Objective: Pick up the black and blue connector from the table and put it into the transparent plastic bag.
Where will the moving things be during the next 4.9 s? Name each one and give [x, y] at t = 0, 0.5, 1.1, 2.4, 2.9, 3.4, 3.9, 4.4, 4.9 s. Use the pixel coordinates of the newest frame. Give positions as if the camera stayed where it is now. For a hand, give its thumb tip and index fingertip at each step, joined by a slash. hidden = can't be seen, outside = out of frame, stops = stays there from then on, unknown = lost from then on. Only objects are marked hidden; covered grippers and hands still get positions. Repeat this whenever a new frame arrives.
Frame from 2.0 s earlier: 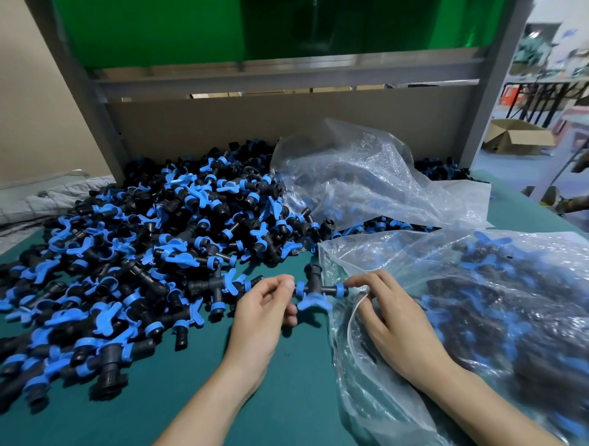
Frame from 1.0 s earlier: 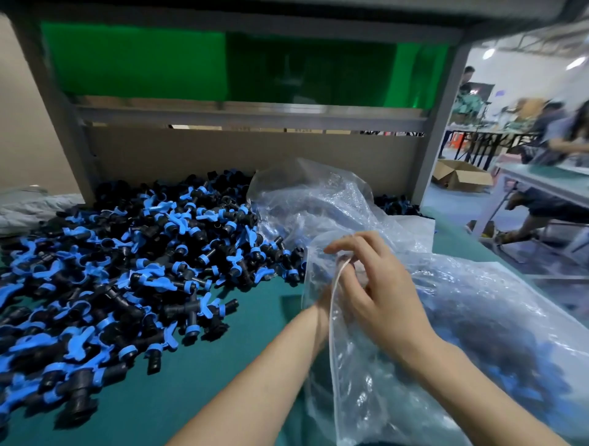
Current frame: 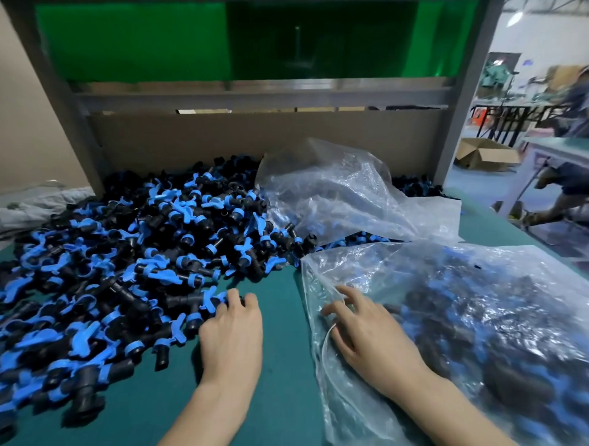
transparent plastic bag of connectors: [456, 336] [461, 338] [454, 336] [451, 337] [475, 345] [535, 355] [458, 337] [458, 334] [459, 329]
black and blue connector: [220, 300] [284, 310] [282, 295] [281, 302] [334, 295] hidden hidden hidden hidden
left hand: [228, 327]/[243, 299] [276, 291]/[281, 286] [254, 289]/[259, 288] [256, 295]/[261, 286] [318, 287]/[318, 283] unknown
right hand: [334, 324]/[325, 312] [320, 331]/[307, 327] [342, 312]/[327, 307] [337, 316]/[323, 310] [354, 273]/[332, 269] [377, 248]/[353, 240] [337, 328]/[323, 316] [334, 330]/[320, 320] [333, 328]/[318, 326]

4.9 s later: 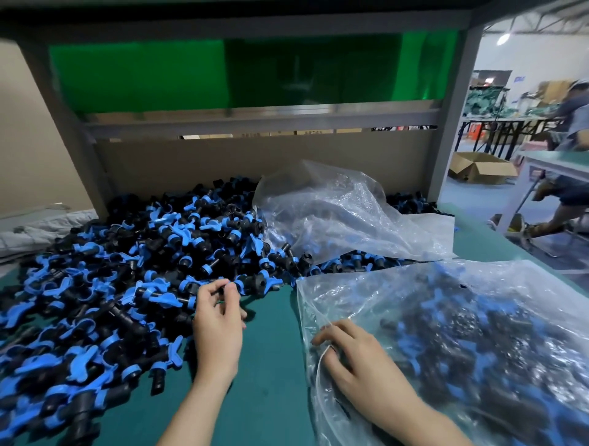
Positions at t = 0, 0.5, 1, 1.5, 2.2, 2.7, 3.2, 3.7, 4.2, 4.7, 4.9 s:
transparent plastic bag of connectors: [451, 348] [447, 348] [440, 349] [442, 350] [446, 351] [504, 365] [502, 369] [439, 352] [446, 352] [446, 357] [441, 357]
black and blue connector: [247, 286] [278, 295] [280, 302] [269, 295] [278, 303] hidden hidden hidden hidden hidden hidden
black and blue connector: hidden hidden hidden hidden hidden [268, 285] [268, 285] [268, 285] [268, 285] [262, 306] [260, 309]
left hand: [230, 284]/[231, 285] [250, 292]/[257, 297] [253, 293]/[260, 299] [241, 305]/[255, 297] [253, 289]/[263, 296] unknown
right hand: [327, 348]/[313, 346] [334, 345]/[321, 343] [334, 347]/[320, 343] [331, 343]/[319, 345] [342, 321]/[339, 336] [368, 284]/[355, 298] [344, 305]/[335, 313] [330, 332]/[332, 342] [333, 330]/[332, 339] [333, 330]/[327, 336] [332, 331]/[324, 332]

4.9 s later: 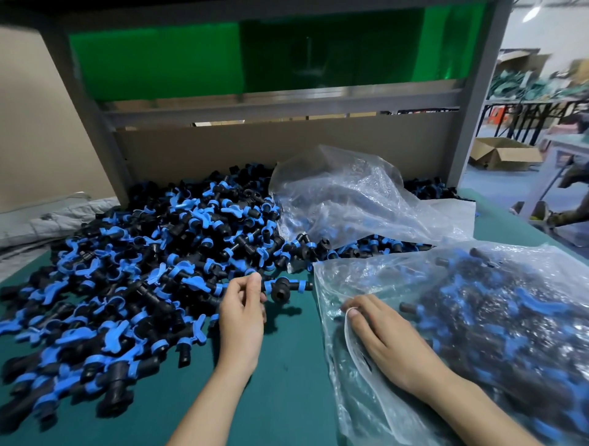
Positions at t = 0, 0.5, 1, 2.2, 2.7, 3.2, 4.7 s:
transparent plastic bag of connectors: [462, 338] [462, 338] [463, 335] [497, 341] [541, 350] [463, 323] [457, 328]
black and blue connector: [281, 289] [287, 289] [286, 282] [360, 298] hidden hidden hidden
black and blue connector: hidden hidden hidden [255, 291] [255, 291] [250, 291] [295, 295]
left hand: [254, 275]/[262, 284] [259, 274]/[267, 284] [265, 278]/[276, 276] [329, 280]/[339, 293] [396, 279]/[412, 277] [277, 302]/[269, 306] [271, 292]/[282, 290]
right hand: [351, 311]/[343, 314] [351, 312]/[341, 312] [351, 312]/[340, 312] [388, 270]/[359, 269] [413, 244]/[381, 245] [361, 303]/[349, 308] [359, 309]/[346, 303]

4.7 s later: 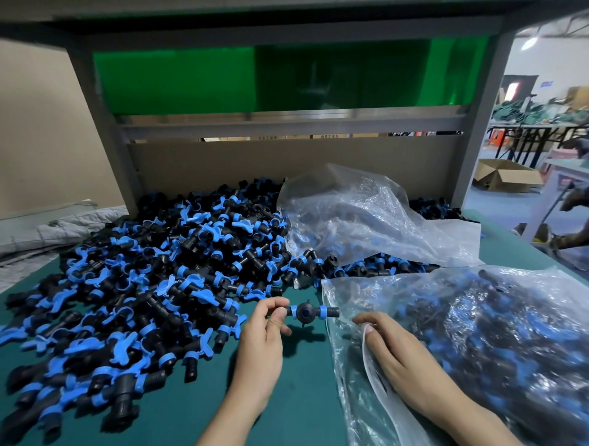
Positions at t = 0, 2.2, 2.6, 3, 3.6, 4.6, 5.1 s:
transparent plastic bag of connectors: [467, 351] [509, 362] [472, 350] [471, 344] [463, 344] [465, 346] [489, 348]
black and blue connector: [257, 292] [257, 292] [257, 292] [264, 292] [292, 301] [303, 298] [343, 314]
left hand: [280, 308]/[291, 306] [375, 322]/[394, 335] [296, 302]/[287, 273] [285, 292]/[275, 290] [267, 293]/[282, 299] [276, 296]/[285, 294] [320, 314]/[321, 307]
right hand: [369, 328]/[354, 321] [394, 298]/[375, 302] [365, 328]/[354, 333] [370, 327]/[357, 332] [368, 326]/[358, 334] [369, 326]/[362, 335] [411, 290]/[391, 291]

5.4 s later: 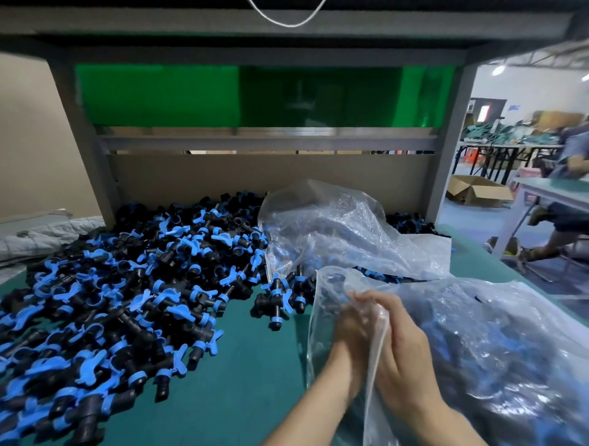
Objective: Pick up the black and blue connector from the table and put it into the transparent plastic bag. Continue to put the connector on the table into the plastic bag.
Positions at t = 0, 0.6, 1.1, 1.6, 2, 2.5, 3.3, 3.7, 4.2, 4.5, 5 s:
transparent plastic bag of connectors: [460, 359] [437, 357] [432, 355] [431, 354] [433, 354] [434, 355] [433, 356] [438, 358] [456, 361] [457, 361] [436, 358]
black and blue connector: [275, 304] [275, 304] [264, 299] [268, 308] [268, 308] [270, 311] [273, 312] [276, 303] [363, 341] hidden hidden
left hand: [348, 290]/[380, 294] [269, 320]/[261, 318] [256, 310]/[252, 319] [252, 304]/[258, 302] [252, 312]/[259, 300] [254, 312]/[261, 307] [243, 313]/[254, 307] [250, 304]/[259, 302] [347, 329]/[357, 338] [421, 401]/[424, 407] [271, 306]/[253, 296]
right hand: [371, 308]/[360, 295] [332, 337]/[324, 341] [343, 332]/[340, 342] [345, 331]/[342, 343] [344, 332]/[341, 342] [345, 331]/[342, 343] [345, 331]/[342, 344] [349, 326]/[343, 343] [376, 284]/[355, 288] [355, 291]/[340, 299] [331, 343]/[322, 350]

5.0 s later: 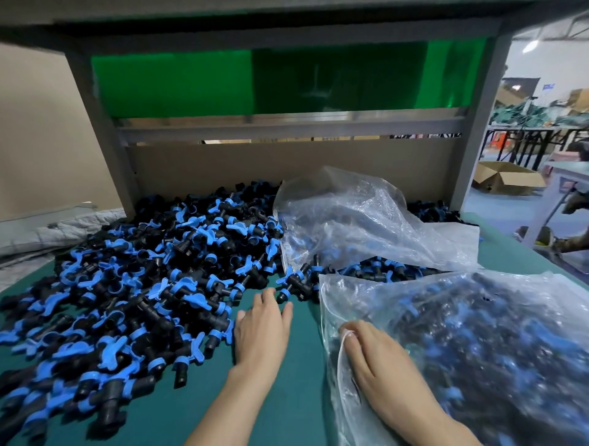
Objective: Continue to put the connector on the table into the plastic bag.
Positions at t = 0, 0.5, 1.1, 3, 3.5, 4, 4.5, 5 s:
black and blue connector: [296, 285] [290, 301] [293, 302] hidden hidden hidden hidden hidden
black and blue connector: hidden hidden [221, 290] [221, 290] [221, 290] [265, 305] [318, 325] [294, 303]
left hand: [287, 296]/[269, 286] [269, 297]/[271, 303] [269, 295]/[272, 305] [295, 320]/[308, 316] [266, 311]/[259, 289] [266, 301]/[274, 286] [306, 309]/[309, 299] [266, 299]/[275, 291]
right hand: [350, 335]/[340, 342] [352, 330]/[346, 338] [350, 330]/[345, 338] [350, 331]/[344, 344] [357, 333]/[358, 345] [354, 330]/[354, 342] stops

